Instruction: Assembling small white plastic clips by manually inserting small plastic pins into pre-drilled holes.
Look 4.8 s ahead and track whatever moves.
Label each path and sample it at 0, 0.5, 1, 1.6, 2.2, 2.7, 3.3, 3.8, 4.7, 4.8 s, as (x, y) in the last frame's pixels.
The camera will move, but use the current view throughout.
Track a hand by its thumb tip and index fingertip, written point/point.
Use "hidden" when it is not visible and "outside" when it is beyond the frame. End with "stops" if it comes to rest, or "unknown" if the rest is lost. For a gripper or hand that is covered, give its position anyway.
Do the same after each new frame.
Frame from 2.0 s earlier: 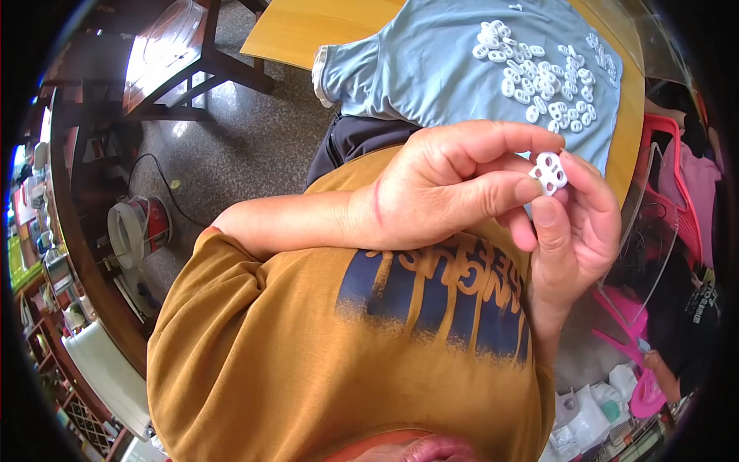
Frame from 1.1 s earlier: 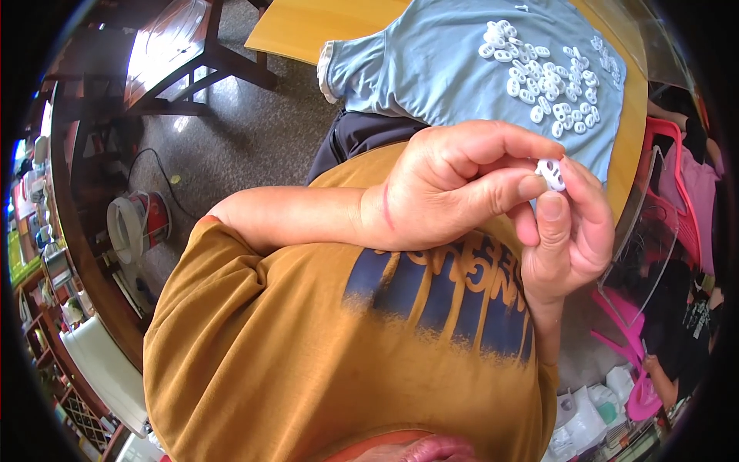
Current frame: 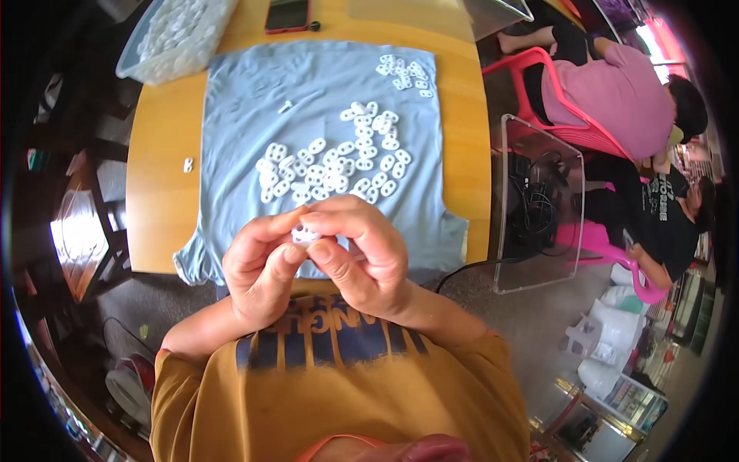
white plastic cord lock: (305, 234) (330, 163) hidden hidden hidden hidden hidden hidden hidden hidden
left hand: (292, 255)/(291, 217) (314, 181)/(326, 150) (174, 58)/(177, 41) (208, 25)/(210, 7) (332, 174)/(361, 141) (369, 123)/(384, 107) (400, 84)/(396, 81) (379, 104)/(379, 99) (253, 187)/(251, 158) (251, 193)/(249, 165)
right hand: (312, 247)/(313, 224) (337, 178)/(335, 152) (315, 202)/(305, 177) (300, 231)/(293, 205) (301, 237)/(294, 213) (299, 239)/(291, 216) (302, 242)/(296, 216) (312, 214)/(304, 191) (275, 159)/(274, 163) (272, 159)/(271, 165)

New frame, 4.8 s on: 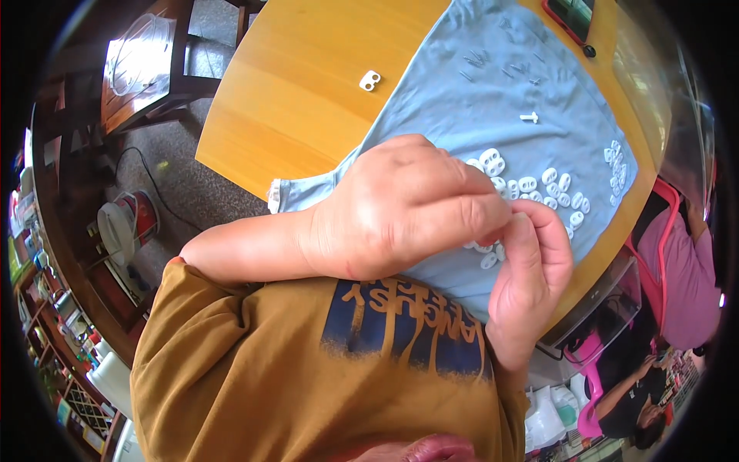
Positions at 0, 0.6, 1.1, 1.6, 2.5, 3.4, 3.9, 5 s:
white two-hole plastic insert: hidden hidden (466, 182) (467, 189) (478, 204) (479, 214) (476, 215) (470, 214)
small metal spring: hidden hidden hidden hidden (496, 203) (489, 217) (483, 216) hidden
left hand: (462, 217)/(499, 204) (469, 221)/(492, 197) (454, 190)/(463, 178) (453, 201)/(462, 186) (471, 211)/(478, 187) (462, 223)/(473, 202) (460, 225)/(472, 208) (460, 218)/(466, 203)
right hand: (522, 216)/(503, 205) (498, 212)/(486, 201) (566, 110)/(564, 104) (544, 60)/(547, 61) (502, 217)/(509, 200) (491, 231)/(508, 197) (485, 231)/(496, 201) (484, 217)/(479, 218)

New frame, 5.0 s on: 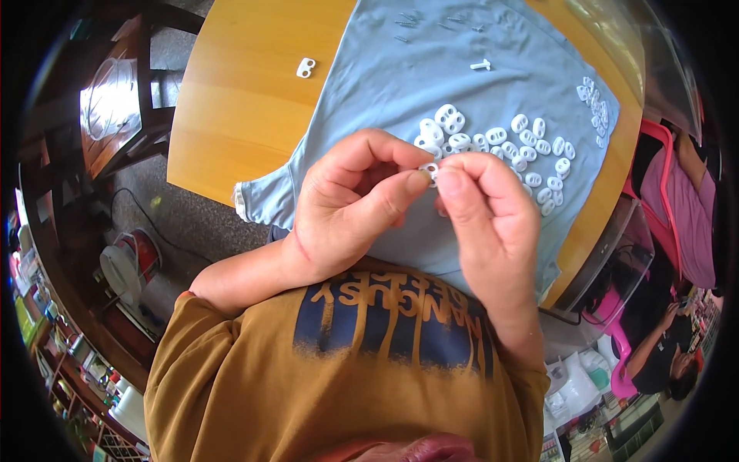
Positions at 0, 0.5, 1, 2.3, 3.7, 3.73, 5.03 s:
white two-hole plastic insert: (430, 174) (421, 168) (441, 162) (428, 142) (467, 332) (465, 341) (458, 363)
white oval clip housing: (520, 124) (520, 126) (519, 136) (485, 25) (495, 338) (490, 348) (459, 385)
small metal spring: hidden hidden (457, 169) hidden (484, 328) (481, 338) hidden
left hand: (419, 180)/(423, 163) (410, 174)/(414, 158) (429, 170)/(445, 140) (426, 150)/(434, 131) (461, 337)/(478, 320) (458, 345)/(475, 329) (445, 381)/(480, 348)
right hand: (446, 174)/(442, 178) (534, 132)/(538, 112) (535, 137)/(532, 121) (509, 24)/(494, 16) (514, 338)/(522, 314) (510, 346)/(520, 324) (473, 373)/(484, 366)

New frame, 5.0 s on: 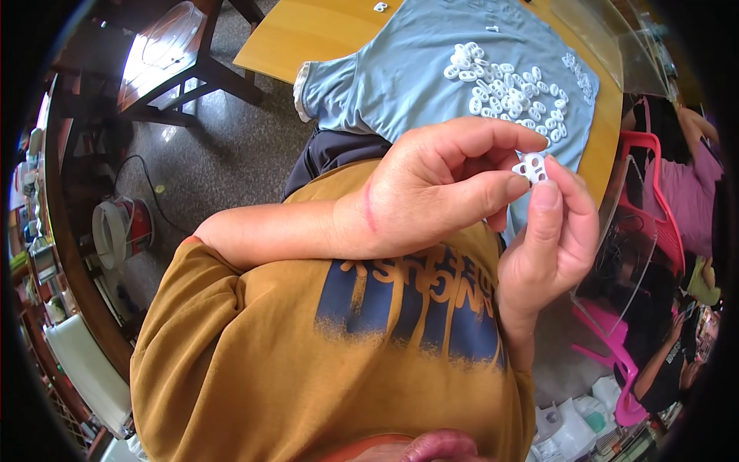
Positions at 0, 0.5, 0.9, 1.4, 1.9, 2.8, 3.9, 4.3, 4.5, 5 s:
white two-hole plastic insert: (523, 170) (531, 185) (527, 190) (523, 159) (518, 119) (491, 48) hidden hidden hidden hidden
white oval clip housing: (536, 169) (542, 184) (536, 192) (531, 160) (524, 120) (496, 50) hidden hidden hidden hidden
left hand: (518, 187)/(538, 146) (514, 198)/(543, 155) (509, 205)/(538, 167) (509, 171)/(531, 141) (501, 133)/(518, 100) (481, 51)/(490, 41) outside outside outside (530, 39)/(546, 39)
right hand: (541, 191)/(549, 167) (534, 211)/(552, 171) (529, 212)/(542, 180) (533, 182)/(537, 151) (545, 144)/(529, 106) (516, 98)/(514, 73) (471, 100)/(472, 77) (470, 99)/(473, 74) (474, 100)/(476, 74) (478, 97)/(485, 77)

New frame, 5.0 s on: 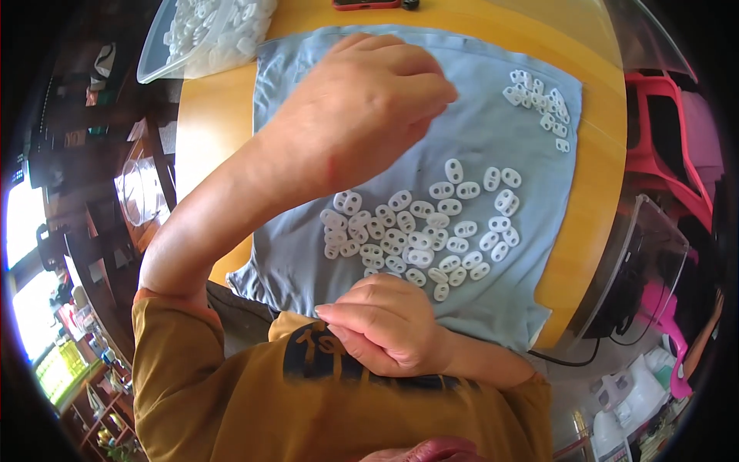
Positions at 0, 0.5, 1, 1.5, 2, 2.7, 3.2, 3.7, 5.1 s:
white two-hole plastic insert: hidden hidden hidden hidden (325, 368) (337, 370) hidden hidden (345, 355)
left hand: (424, 109)/(450, 95) (502, 105)/(500, 100) (440, 165)/(435, 161) (340, 277)/(338, 270) (320, 363)/(327, 357) (328, 374)/(334, 362) (333, 372)/(343, 359) (341, 369)/(354, 359) (336, 365)/(348, 353)
right hand: (340, 317)/(330, 308) (348, 305)/(335, 296) (354, 290)/(346, 281) (350, 345)/(339, 337) (335, 384)/(331, 371) (348, 381)/(340, 362) (348, 377)/(340, 357) (355, 359)/(348, 349) (353, 359)/(353, 350)

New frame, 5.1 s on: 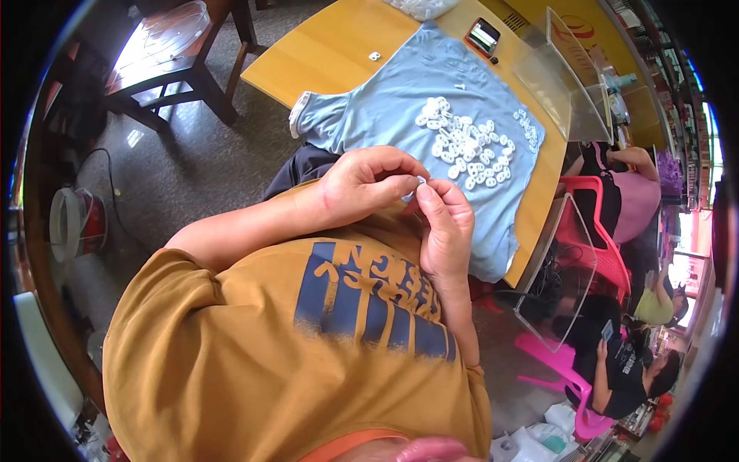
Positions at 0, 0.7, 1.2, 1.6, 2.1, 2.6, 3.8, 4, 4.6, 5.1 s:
white two-hole plastic insert: (420, 181) (409, 182) (409, 167) (417, 131) (423, 128) (425, 124) (437, 85) (436, 87) (437, 96) (431, 101)
small metal spring: hidden hidden hidden hidden (447, 68) hidden (445, 92) (444, 92) hidden hidden
left hand: (414, 184)/(424, 181) (404, 182)/(411, 174) (406, 173)/(412, 166) (406, 135)/(417, 126) (412, 132)/(423, 120) (414, 128)/(424, 118) (435, 87)/(438, 83) (435, 88)/(438, 85) (430, 102)/(436, 94) (430, 105)/(433, 102)
right hand: (425, 188)/(420, 186) (422, 186)/(413, 185) (429, 172)/(425, 172) (473, 103)/(473, 104) (456, 73)/(458, 73) (452, 74)/(456, 75) (450, 98)/(456, 85) (449, 98)/(455, 86) (446, 100)/(450, 91) (442, 105)/(446, 97)

